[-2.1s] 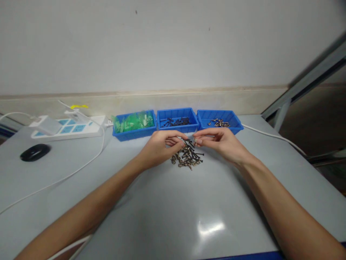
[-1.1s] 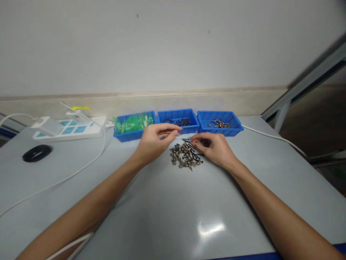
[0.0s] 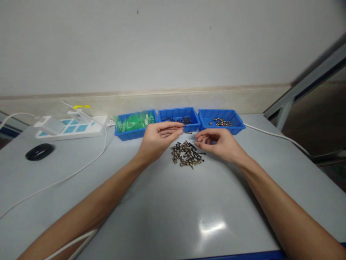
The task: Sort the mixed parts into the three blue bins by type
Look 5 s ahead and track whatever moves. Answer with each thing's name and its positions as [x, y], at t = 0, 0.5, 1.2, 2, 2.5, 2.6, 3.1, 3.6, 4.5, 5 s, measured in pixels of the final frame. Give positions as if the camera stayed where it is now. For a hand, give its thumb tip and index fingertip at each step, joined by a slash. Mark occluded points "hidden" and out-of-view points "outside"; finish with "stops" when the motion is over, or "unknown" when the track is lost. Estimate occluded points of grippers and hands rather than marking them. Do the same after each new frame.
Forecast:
black screw: hidden hidden hidden [199, 145] [199, 146] [200, 146] [197, 139] [191, 138] hidden hidden
left hand: [186, 133]/[183, 126] [185, 134]/[187, 131] [191, 144]/[190, 140] [185, 133]/[182, 125] [185, 136]/[186, 134] [186, 136]/[187, 135] [188, 141]/[189, 138] [191, 139]/[187, 137] [183, 133]/[183, 131] [186, 137]/[186, 134]
right hand: [195, 145]/[194, 140] [199, 147]/[193, 143] [194, 146]/[199, 140] [196, 141]/[201, 138] [202, 148]/[198, 147] [202, 147]/[198, 145] [197, 137]/[197, 130] [193, 138]/[194, 134] [196, 145]/[189, 143] [194, 140]/[189, 137]

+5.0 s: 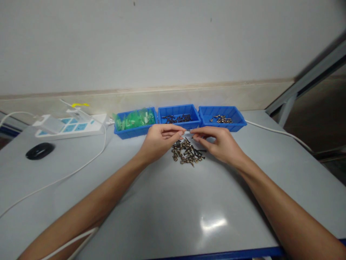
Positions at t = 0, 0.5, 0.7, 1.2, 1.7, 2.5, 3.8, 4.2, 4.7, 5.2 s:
left hand: [186, 134]/[186, 131] [192, 146]/[190, 140] [193, 146]/[189, 141] [177, 123]/[173, 118] [182, 130]/[182, 128] [184, 133]/[185, 132] [184, 128]/[183, 126] [187, 134]/[188, 133] [187, 135]/[188, 134] [187, 137]/[189, 135]
right hand: [195, 138]/[189, 134] [193, 142]/[204, 133] [193, 142]/[202, 134] [192, 148]/[191, 142] [195, 146]/[192, 140] [196, 146]/[193, 135] [204, 150]/[197, 145] [201, 147]/[195, 145] [199, 147]/[195, 146] [203, 148]/[196, 146]

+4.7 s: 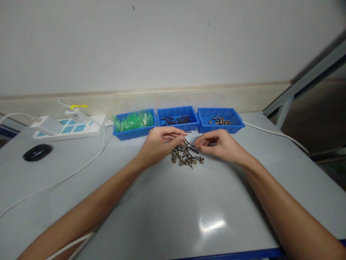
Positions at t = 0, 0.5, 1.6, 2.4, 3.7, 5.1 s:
black screw: [188, 131] [188, 131] [188, 131] [194, 135] [189, 139] hidden
left hand: [185, 137]/[187, 136] [185, 139]/[187, 137] [179, 127]/[176, 117] [181, 134]/[184, 132] [190, 143]/[187, 139] [181, 127]/[178, 115]
right hand: [197, 148]/[193, 147] [201, 150]/[194, 148] [198, 138]/[190, 132] [197, 139]/[193, 138] [192, 140]/[193, 137] [200, 152]/[197, 147]

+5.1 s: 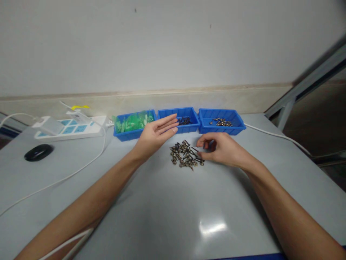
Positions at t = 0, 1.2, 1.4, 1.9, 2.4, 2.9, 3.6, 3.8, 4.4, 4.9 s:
left hand: [182, 129]/[179, 116] [193, 153]/[193, 150] [192, 152]/[194, 145] [192, 152]/[191, 150] [180, 130]/[180, 120] [181, 135]/[183, 133] [182, 137]/[184, 136] [182, 138]/[184, 136] [185, 145]/[187, 141] [184, 136]/[185, 131]
right hand: [201, 153]/[198, 149] [197, 152]/[198, 146] [197, 154]/[197, 144] [197, 149]/[201, 137] [193, 148]/[186, 146] [196, 146]/[190, 145] [197, 146]/[192, 144] [197, 143]/[192, 141] [197, 141]/[195, 133] [198, 147]/[197, 140]

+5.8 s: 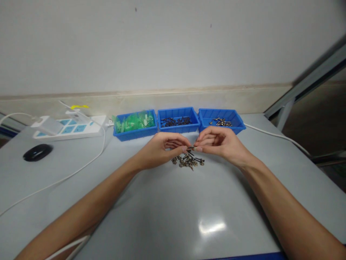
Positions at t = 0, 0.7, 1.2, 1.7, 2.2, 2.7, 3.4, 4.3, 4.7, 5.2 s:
short silver screw: hidden hidden [195, 147] [198, 138] hidden hidden hidden hidden hidden hidden
short silver screw: hidden hidden hidden hidden hidden hidden hidden [173, 148] [175, 145] [182, 145]
left hand: [189, 149]/[191, 148] [181, 132]/[181, 124] [181, 137]/[183, 136] [180, 146]/[190, 146] [179, 148]/[186, 148] [173, 146]/[180, 145] [174, 147]/[178, 148] [166, 145]/[171, 149] [170, 145]/[172, 147] [180, 148]/[177, 145]
right hand: [196, 150]/[199, 142] [192, 148]/[193, 145] [196, 150]/[194, 143] [199, 137]/[203, 134] [195, 139]/[194, 137] [195, 146]/[189, 141] [195, 144]/[195, 136] [196, 132]/[197, 123] [191, 138]/[190, 133] [187, 148]/[184, 143]

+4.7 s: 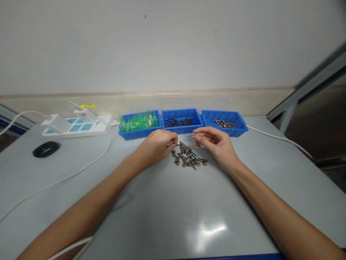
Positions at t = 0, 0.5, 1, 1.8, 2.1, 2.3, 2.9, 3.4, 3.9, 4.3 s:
short silver screw: [178, 144] [186, 145] [189, 126] hidden hidden hidden hidden hidden hidden hidden
short silver screw: hidden hidden [175, 146] [181, 140] [184, 142] [197, 128] hidden hidden hidden hidden
short silver screw: hidden hidden hidden hidden hidden [168, 146] [172, 142] [183, 141] [185, 142] hidden
left hand: [174, 145]/[175, 147] [184, 147]/[181, 144] [173, 148]/[175, 151] [181, 140]/[176, 134] [182, 143]/[179, 138] [170, 148]/[174, 145] [170, 143]/[171, 148] [184, 141]/[181, 139] [185, 142]/[182, 140] [175, 146]/[183, 144]
right hand: [194, 138]/[193, 133] [190, 148]/[188, 143] [192, 125]/[191, 122] [186, 147]/[185, 139] [187, 144]/[185, 140] [203, 126]/[200, 125] [202, 127]/[200, 125] [186, 143]/[184, 139] [188, 140]/[186, 138] [216, 121]/[216, 115]

